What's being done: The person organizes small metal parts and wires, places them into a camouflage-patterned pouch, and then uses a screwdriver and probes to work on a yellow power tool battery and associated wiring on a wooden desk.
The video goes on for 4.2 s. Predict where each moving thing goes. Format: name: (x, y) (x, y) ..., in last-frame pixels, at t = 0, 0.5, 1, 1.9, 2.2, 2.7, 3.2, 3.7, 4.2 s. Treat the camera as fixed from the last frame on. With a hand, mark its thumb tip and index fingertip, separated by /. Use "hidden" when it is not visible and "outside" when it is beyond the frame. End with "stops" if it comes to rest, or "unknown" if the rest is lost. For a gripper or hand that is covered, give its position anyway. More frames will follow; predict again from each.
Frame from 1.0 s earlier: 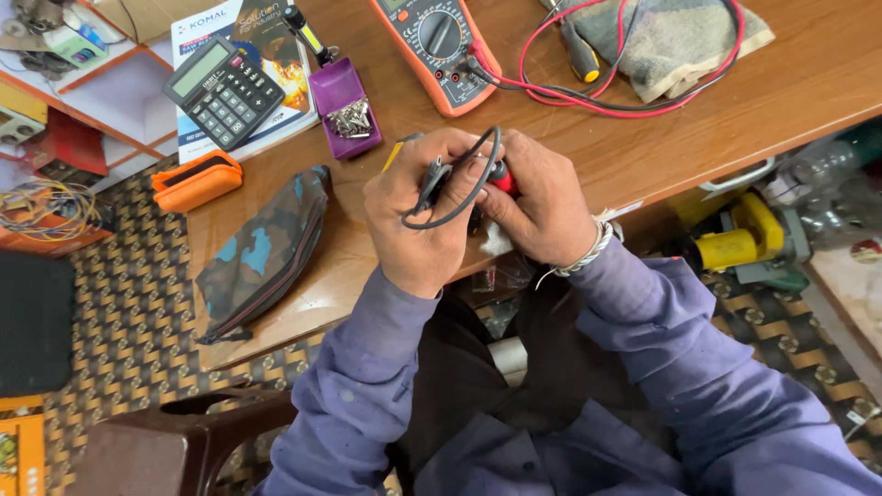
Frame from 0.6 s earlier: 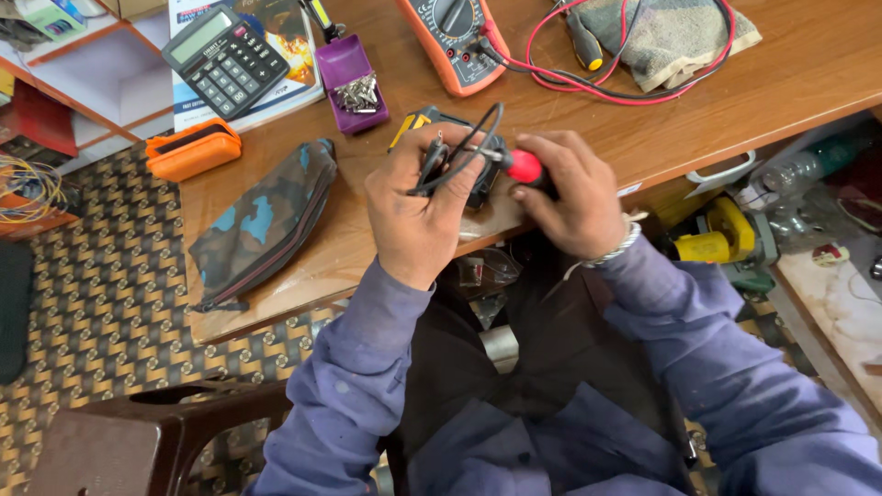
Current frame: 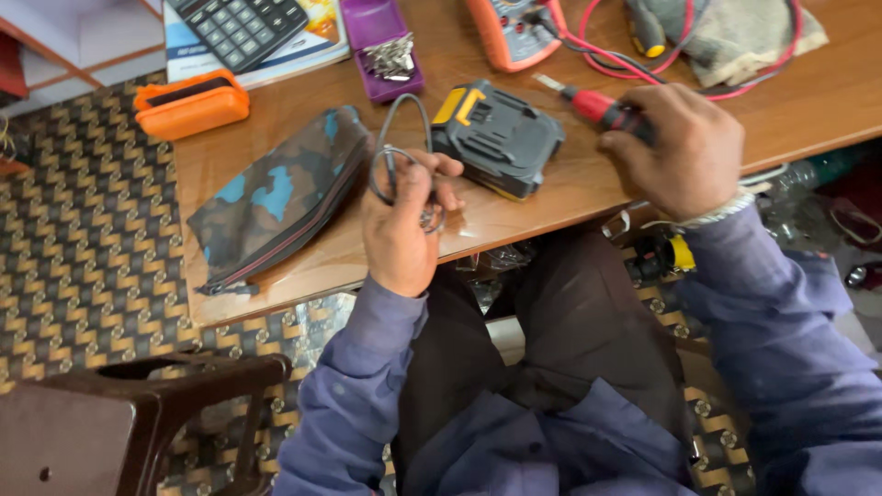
looped black cable: (404, 158) (406, 174) (400, 165) (609, 119) (496, 123) (377, 241) (390, 260) (404, 267) (399, 284)
red and black screwdriver: (615, 116) (528, 181) (499, 186) (571, 157) (598, 147) (595, 136) (596, 98) stops
small metal screwdriver bit: (549, 83) (450, 181) (449, 180) hidden hidden hidden (430, 266) (436, 271) hidden
left hand: (411, 166)/(424, 163) (449, 191)/(448, 173) (442, 182)/(450, 173) (600, 137)/(586, 120) (568, 108)/(562, 79) (404, 249)/(404, 242) (420, 270)/(418, 261) (444, 286)/(442, 273) (411, 288)/(419, 283)
right hand: (608, 141)/(634, 106) (531, 200)/(536, 159) (491, 205)/(479, 159) (594, 144)/(599, 120) (596, 140)/(595, 121) (572, 130)/(572, 107) (573, 143)/(560, 135) (441, 281)/(425, 269) (473, 114)/(455, 102)

